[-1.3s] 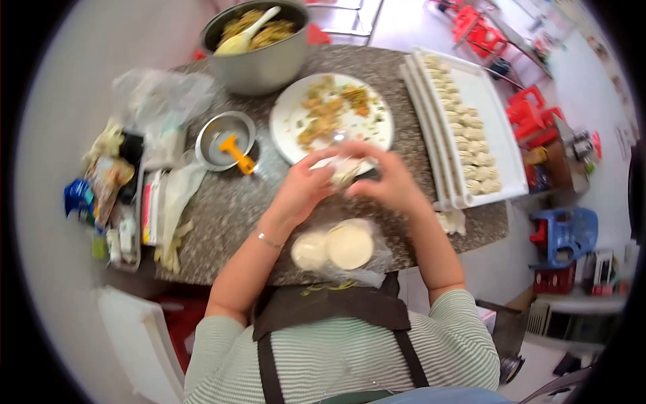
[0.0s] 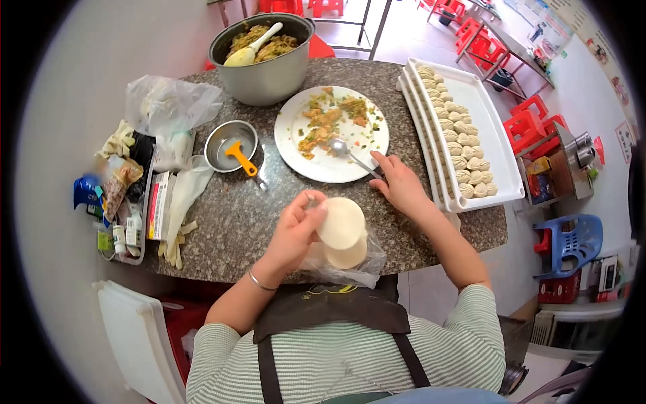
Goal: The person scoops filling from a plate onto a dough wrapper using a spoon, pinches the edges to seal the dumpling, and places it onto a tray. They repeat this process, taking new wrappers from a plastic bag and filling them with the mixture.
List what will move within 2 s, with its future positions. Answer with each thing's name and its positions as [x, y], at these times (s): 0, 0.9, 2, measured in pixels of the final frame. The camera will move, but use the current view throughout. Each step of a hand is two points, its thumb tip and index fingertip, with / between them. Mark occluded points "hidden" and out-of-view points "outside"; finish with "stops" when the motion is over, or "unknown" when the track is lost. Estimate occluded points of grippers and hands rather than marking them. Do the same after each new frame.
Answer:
metal spoon: [353, 158] [345, 168] [332, 189]
round dough wrapper: [340, 222] [313, 192] [307, 190]
left hand: [326, 211]/[333, 199] [299, 188]/[313, 181] [289, 180]/[306, 177]
right hand: [376, 182]/[376, 157] [367, 190]/[361, 180] [360, 208]/[349, 195]

